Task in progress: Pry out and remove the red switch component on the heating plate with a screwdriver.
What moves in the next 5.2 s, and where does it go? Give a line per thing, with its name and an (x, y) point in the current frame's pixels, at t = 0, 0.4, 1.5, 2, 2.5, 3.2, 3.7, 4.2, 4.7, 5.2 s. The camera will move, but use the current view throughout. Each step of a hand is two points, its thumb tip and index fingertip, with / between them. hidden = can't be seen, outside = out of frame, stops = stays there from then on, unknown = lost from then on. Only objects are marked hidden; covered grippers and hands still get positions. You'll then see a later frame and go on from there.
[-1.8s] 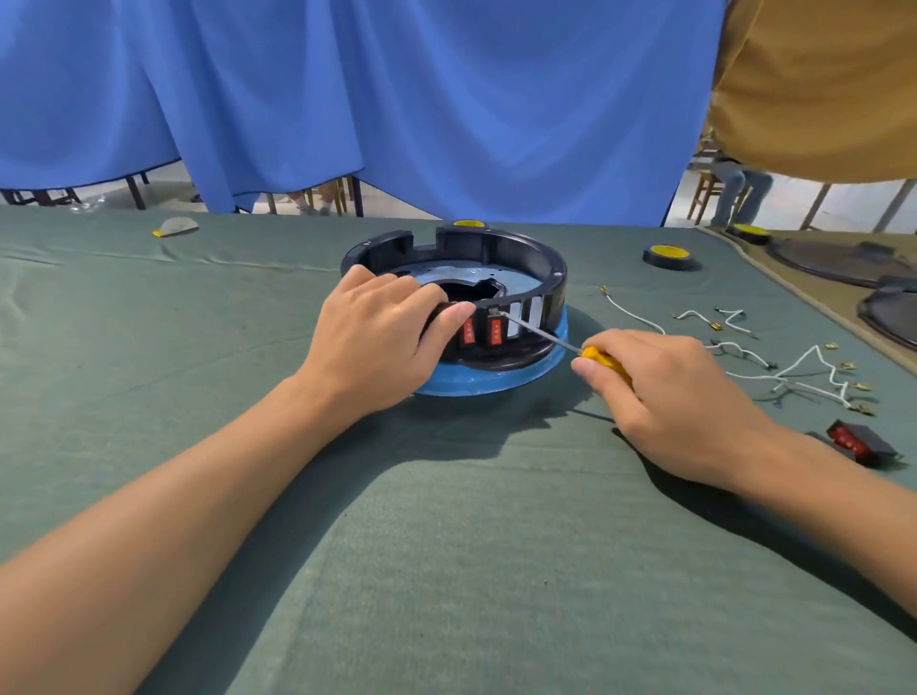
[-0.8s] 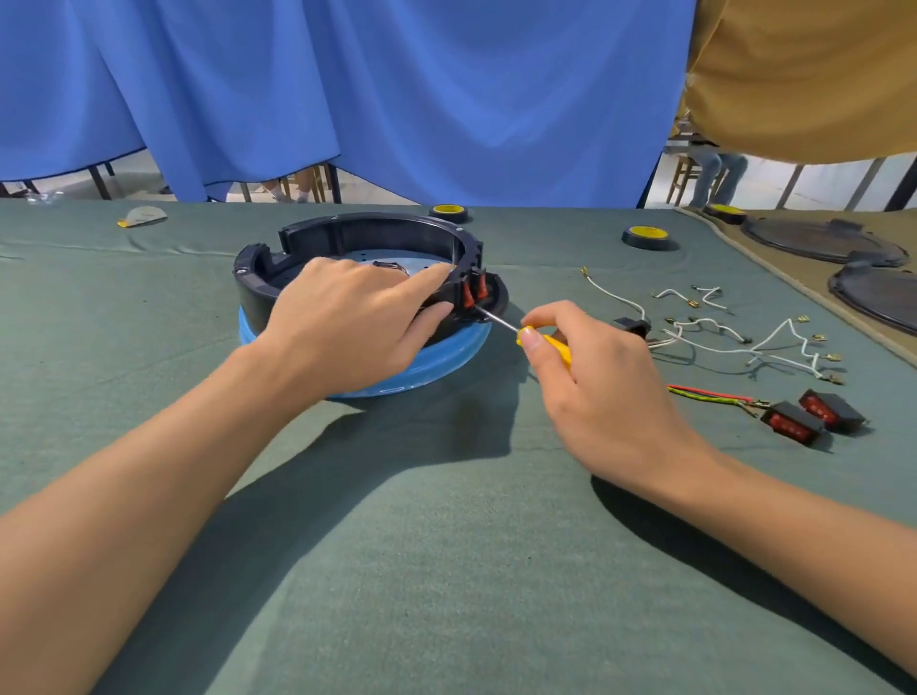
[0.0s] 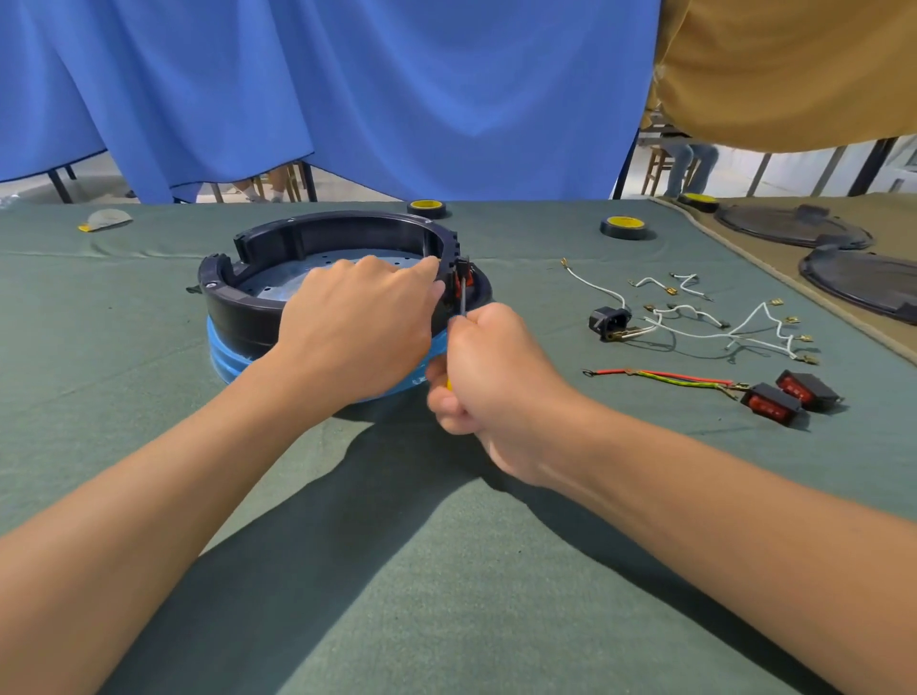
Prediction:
round black and blue heating plate: (338, 304) (339, 306) (341, 306) (342, 305) (342, 302) (342, 303) (338, 304) (344, 306) (347, 302) (368, 290)
yellow-handled screwdriver: (458, 337) (460, 343) (432, 338) (461, 327) (530, 270) (545, 279) (690, 277) (701, 362) (712, 338) (597, 332)
red and black rocker switch: (470, 278) (470, 278) (471, 272) (475, 266) (504, 285) (535, 305) (657, 306) (677, 382) (690, 410) (690, 410)
left hand: (437, 273)/(415, 277) (436, 271)/(424, 269) (424, 265)/(428, 294) (422, 269)/(415, 282) (451, 278)/(425, 278) (430, 284)/(421, 282) (465, 288)/(449, 285) (468, 290)/(447, 289) (445, 271)/(400, 307) (424, 270)/(408, 279)
right hand: (458, 340)/(441, 343) (466, 330)/(447, 341) (425, 338)/(408, 324) (455, 321)/(436, 336) (515, 263)/(509, 273) (546, 307)/(510, 284) (642, 327)/(632, 301) (674, 389)/(642, 382) (679, 352)/(648, 351) (580, 340)/(551, 335)

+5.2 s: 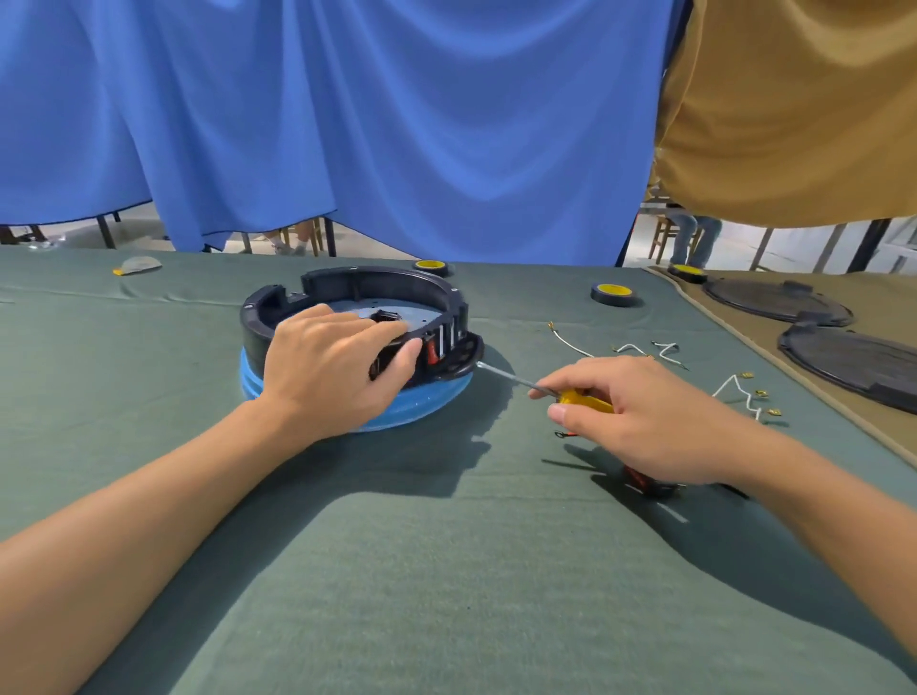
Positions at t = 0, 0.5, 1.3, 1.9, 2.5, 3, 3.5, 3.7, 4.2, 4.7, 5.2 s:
round black and blue heating plate: (357, 345) (391, 346) (406, 348) (408, 348) (406, 348) (395, 335) (391, 342) (385, 341) (390, 345) (381, 345) (379, 346)
yellow-handled screwdriver: (563, 396) (515, 317) (430, 313) (424, 315) (427, 307) (508, 294) (501, 385) (488, 393) (499, 390) (484, 402) (486, 371)
left hand: (408, 330)/(396, 336) (346, 316)/(302, 302) (307, 312)/(318, 293) (303, 310)/(300, 289) (297, 309)/(312, 270) (365, 329)/(356, 323) (445, 321)/(399, 350) (453, 319)/(415, 356) (458, 331)/(427, 348) (463, 330)/(433, 343) (467, 328)/(439, 342)
right hand: (546, 402)/(522, 396) (465, 330)/(473, 302) (391, 317)/(404, 340) (392, 323)/(400, 351) (406, 295)/(422, 316) (502, 290)/(502, 301) (489, 377)/(486, 387) (481, 384)/(478, 400) (495, 377)/(485, 399) (485, 367)/(476, 370) (484, 367)/(471, 380)

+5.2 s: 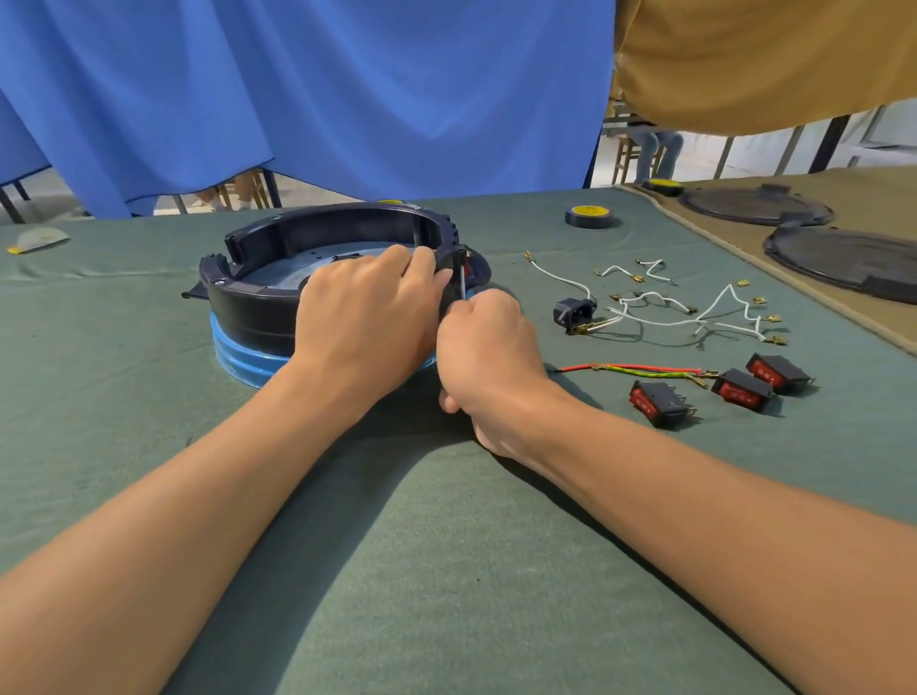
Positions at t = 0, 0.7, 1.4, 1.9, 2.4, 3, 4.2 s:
yellow-handled screwdriver: (464, 311) (455, 341) (470, 330) (453, 339) (457, 332) (477, 313) (494, 326)
left hand: (436, 264)/(406, 284) (430, 257)/(449, 252) (429, 259)/(440, 236) (431, 265)/(446, 249) (426, 262)/(438, 246) (427, 266)/(439, 248) (425, 261)/(442, 241)
right hand: (462, 307)/(449, 324) (451, 332)/(438, 315) (457, 311)/(438, 292) (454, 311)/(432, 302) (459, 328)/(444, 314) (473, 291)/(458, 278) (487, 304)/(463, 294)

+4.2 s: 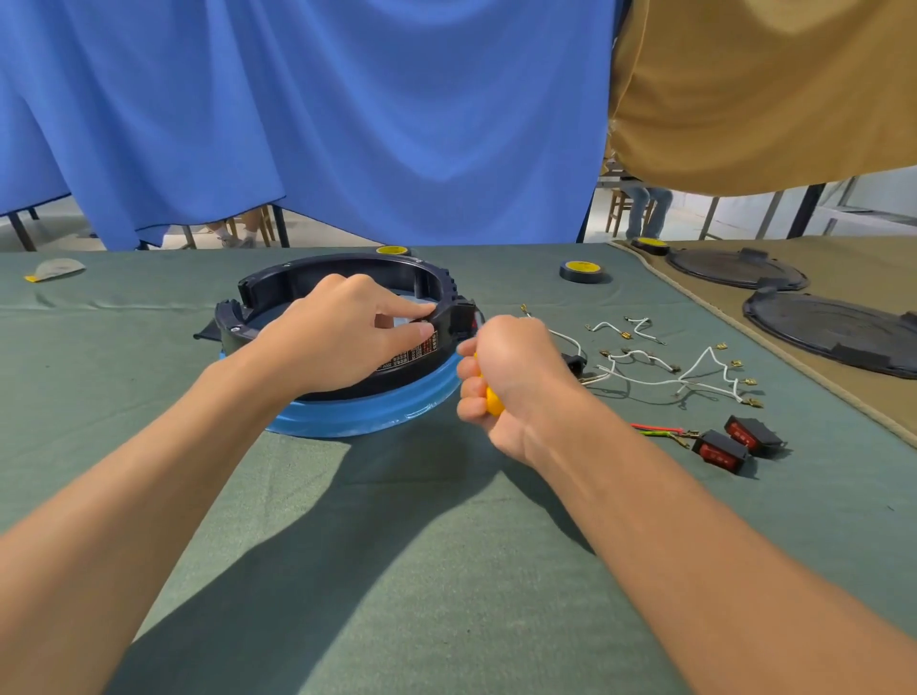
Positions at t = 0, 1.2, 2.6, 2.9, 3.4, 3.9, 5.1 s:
yellow-handled screwdriver: (490, 380) (470, 393) (475, 377) (482, 373) (523, 345) (551, 321) (589, 411)
red and black rocker switch: (466, 317) (466, 317) (463, 315) (465, 315) (495, 322) (530, 375) (573, 433)
left hand: (429, 317)/(446, 299) (428, 318)/(442, 298) (427, 317)/(444, 297) (427, 317)/(444, 298) (429, 314)/(445, 300) (423, 326)/(415, 312) (418, 328)/(387, 331)
right hand: (485, 359)/(463, 349) (463, 380)/(434, 368) (468, 363)/(448, 345) (479, 357)/(454, 340) (518, 337)/(502, 322) (520, 334)/(529, 339) (532, 452)/(565, 423)

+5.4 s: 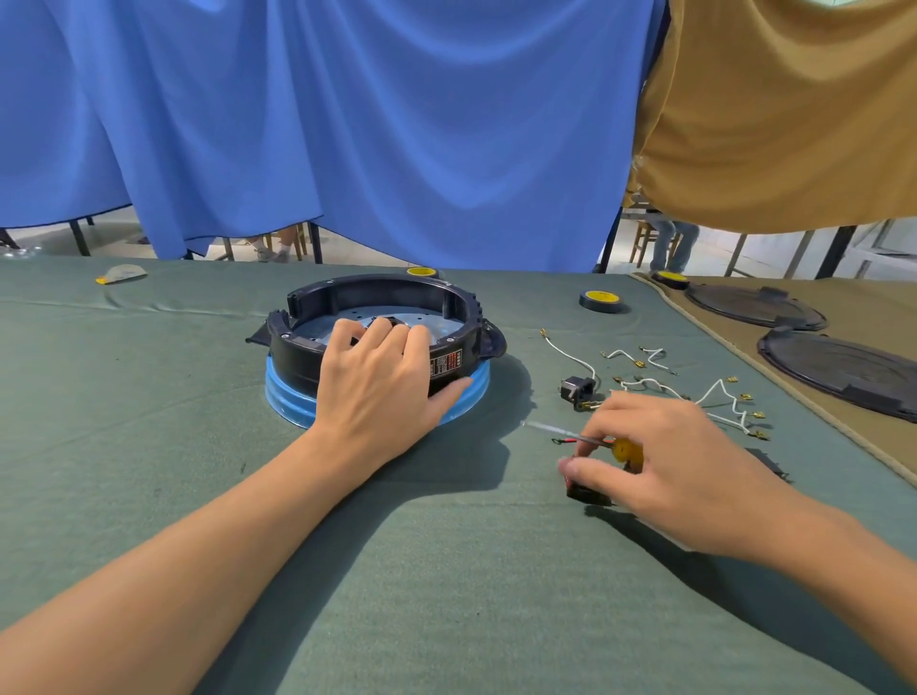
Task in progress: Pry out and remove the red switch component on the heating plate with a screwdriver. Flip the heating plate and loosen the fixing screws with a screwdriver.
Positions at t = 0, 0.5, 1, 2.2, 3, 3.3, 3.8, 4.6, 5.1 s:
round black and blue heating plate: (380, 351) (408, 315) (436, 217) (423, 324) (432, 369) (449, 368) (448, 369) stops
yellow-handled screwdriver: (613, 447) (592, 359) (595, 327) (542, 291) (557, 302) (528, 287) (542, 293) (531, 271) (512, 252)
left hand: (460, 363)/(404, 357) (474, 296)/(406, 314) (425, 118)/(378, 200) (318, 262)/(359, 300) (396, 308)/(374, 319) (376, 323)/(367, 328) (362, 326)/(364, 327) (452, 344)/(467, 312) (467, 343)/(482, 320)
right hand: (561, 462)/(577, 464) (542, 353)/(546, 368) (552, 293)/(555, 302) (529, 315)/(535, 304) (516, 336)/(524, 331) (490, 307)/(500, 306) (513, 311)/(515, 314) (547, 278)/(534, 281) (491, 257)/(509, 239)

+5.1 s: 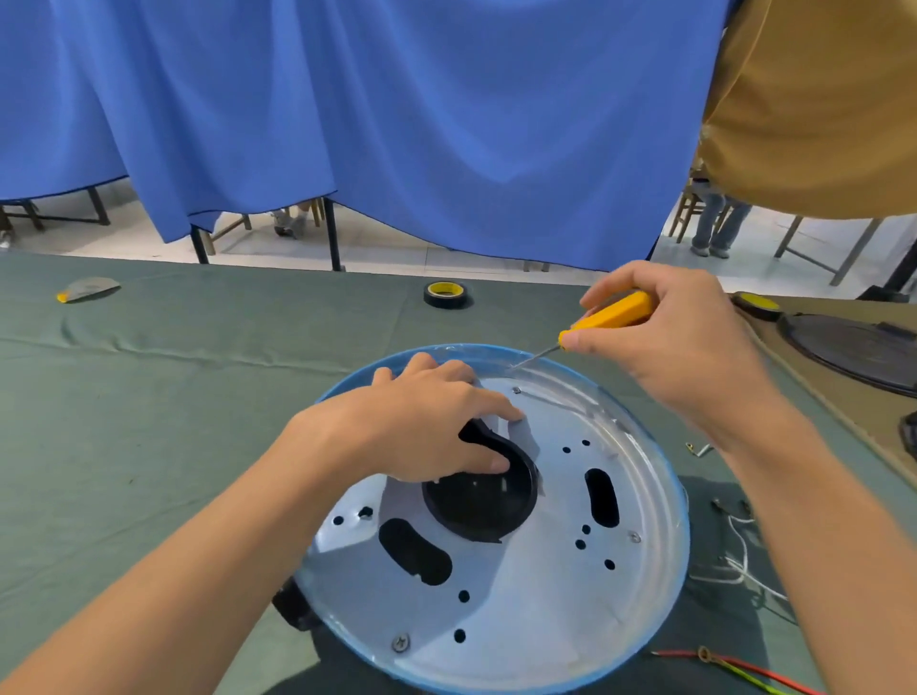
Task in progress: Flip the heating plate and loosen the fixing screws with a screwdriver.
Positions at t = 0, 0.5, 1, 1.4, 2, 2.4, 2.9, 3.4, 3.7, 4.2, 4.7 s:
yellow-handled screwdriver: (585, 328) (578, 335) (562, 328) (548, 325) (522, 317) (532, 316) (535, 320) (536, 319) (541, 319) (528, 315) (533, 324)
left hand: (510, 452)/(530, 405) (512, 448)/(530, 407) (511, 456)/(530, 405) (516, 436)/(535, 401) (521, 432)/(536, 417) (516, 411)/(534, 418) stops
right hand: (553, 334)/(581, 308) (570, 318)/(584, 288) (549, 322)/(566, 303) (531, 302)/(574, 316) (509, 314)/(535, 315) (476, 285)/(552, 288) (487, 305)/(549, 303) (498, 310)/(540, 303) (515, 296)/(563, 304) (521, 323)/(510, 325) (516, 322)/(553, 314)

